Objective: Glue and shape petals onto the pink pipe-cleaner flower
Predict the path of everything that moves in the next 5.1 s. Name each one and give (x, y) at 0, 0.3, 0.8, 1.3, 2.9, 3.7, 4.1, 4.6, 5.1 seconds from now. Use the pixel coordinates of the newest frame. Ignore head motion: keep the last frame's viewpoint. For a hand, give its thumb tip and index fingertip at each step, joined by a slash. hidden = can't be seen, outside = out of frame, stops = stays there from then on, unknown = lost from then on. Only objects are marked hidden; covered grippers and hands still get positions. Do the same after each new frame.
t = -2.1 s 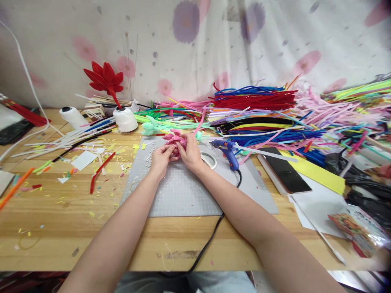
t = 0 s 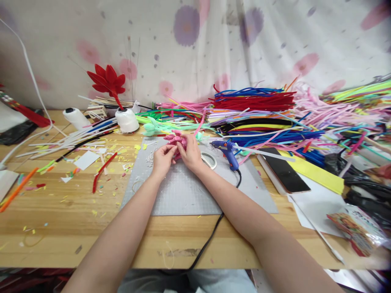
blue hot glue gun: (229, 152) (229, 152) (229, 152) (229, 152) (229, 152) (236, 139) (215, 158) (211, 160) (209, 160)
left hand: (178, 146)/(177, 147) (176, 145)/(177, 149) (178, 145)/(178, 148) (173, 144)/(175, 149) (160, 165)/(158, 162) (161, 145)/(160, 145) (176, 158)/(176, 159) (180, 157)/(180, 160) (181, 159)/(181, 160)

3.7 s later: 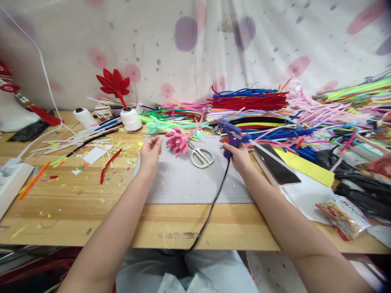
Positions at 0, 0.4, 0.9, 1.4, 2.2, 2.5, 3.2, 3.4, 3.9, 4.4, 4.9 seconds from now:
blue hot glue gun: (232, 135) (212, 152) (208, 153) (207, 154) (210, 152) (210, 152) (207, 154) stops
left hand: (163, 140)/(161, 140) (176, 153)/(177, 154) (180, 152)/(180, 154) (181, 153)/(180, 154) (178, 153)/(179, 152) (176, 153)/(177, 152) (177, 153)/(179, 151) stops
right hand: (224, 143)/(224, 143) (206, 156)/(208, 163) (201, 158)/(207, 162) (200, 159)/(204, 161) (203, 157)/(210, 163) (203, 157)/(209, 163) (200, 159)/(202, 160) stops

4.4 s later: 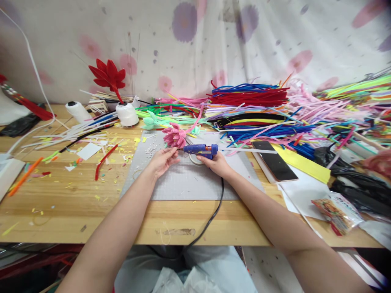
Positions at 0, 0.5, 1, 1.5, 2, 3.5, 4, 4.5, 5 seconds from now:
blue hot glue gun: (203, 151) (204, 151) (208, 150) (231, 138) (222, 142) (223, 145) stops
left hand: (177, 149)/(177, 150) (178, 149)/(178, 149) (177, 150)/(178, 150) (170, 146)/(171, 146) (171, 142)/(170, 144) (178, 134)/(178, 135) stops
right hand: (197, 157)/(197, 155) (197, 157)/(197, 155) (200, 154)/(202, 157) (222, 141)/(223, 145) (217, 151)/(224, 147) (180, 130)/(183, 130) stops

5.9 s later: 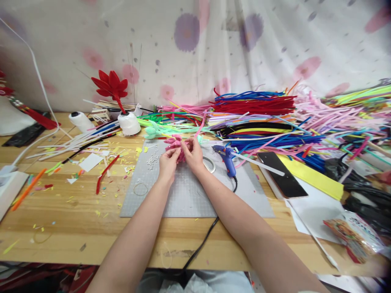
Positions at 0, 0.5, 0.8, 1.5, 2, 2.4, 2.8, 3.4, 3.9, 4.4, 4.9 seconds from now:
left hand: (183, 148)/(182, 149) (181, 147)/(180, 148) (182, 147)/(180, 147) (183, 147)/(182, 149) (183, 146)/(182, 148) (175, 144)/(179, 148) (169, 147)/(171, 149) (143, 154)/(146, 154) (138, 157)/(137, 158) (165, 182)/(165, 180) (174, 171)/(173, 169)
right hand: (181, 142)/(185, 143) (179, 142)/(184, 143) (180, 142)/(185, 143) (182, 142)/(185, 144) (181, 142)/(185, 144) (189, 140)/(190, 143) (192, 139)/(191, 143) (206, 175)/(208, 177) (222, 165)/(232, 163) (222, 157)/(227, 161) (220, 160)/(216, 162)

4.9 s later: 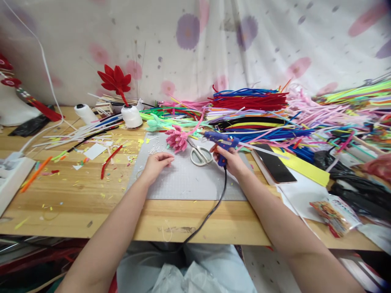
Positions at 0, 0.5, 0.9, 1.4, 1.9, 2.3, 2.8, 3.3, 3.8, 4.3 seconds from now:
blue hot glue gun: (222, 145) (201, 149) (199, 150) (196, 149) stops
left hand: (174, 158)/(173, 157) (169, 154)/(171, 153) (166, 153)/(167, 153) (166, 152)/(165, 151) (164, 150)/(165, 151) (166, 151)/(166, 150) stops
right hand: (217, 147)/(213, 151) (195, 154)/(197, 160) (192, 154)/(196, 161) (190, 154)/(195, 160) (187, 157)/(192, 161) stops

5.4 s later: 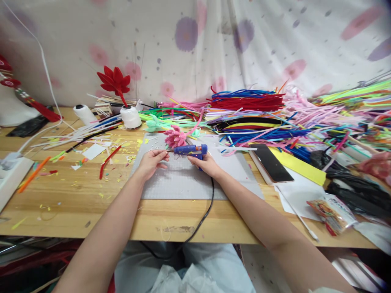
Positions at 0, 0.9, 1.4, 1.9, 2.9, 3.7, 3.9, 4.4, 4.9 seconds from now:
blue hot glue gun: (194, 151) (194, 151) (194, 152) (193, 151) (192, 152) (222, 142) stops
left hand: (168, 153)/(168, 153) (168, 155)/(167, 152) (168, 153)/(167, 152) (168, 153)/(167, 153) (168, 153)/(167, 152) (164, 149)/(162, 149) (163, 148)/(160, 149) (166, 145)/(164, 145) (178, 148)/(178, 148)
right hand: (188, 157)/(193, 161) (188, 157)/(194, 161) (188, 158)/(193, 161) (188, 158)/(193, 162) (187, 158)/(192, 162) (216, 145)/(219, 150) (214, 145)/(220, 149) (209, 160)/(216, 162) (186, 146)/(186, 150)

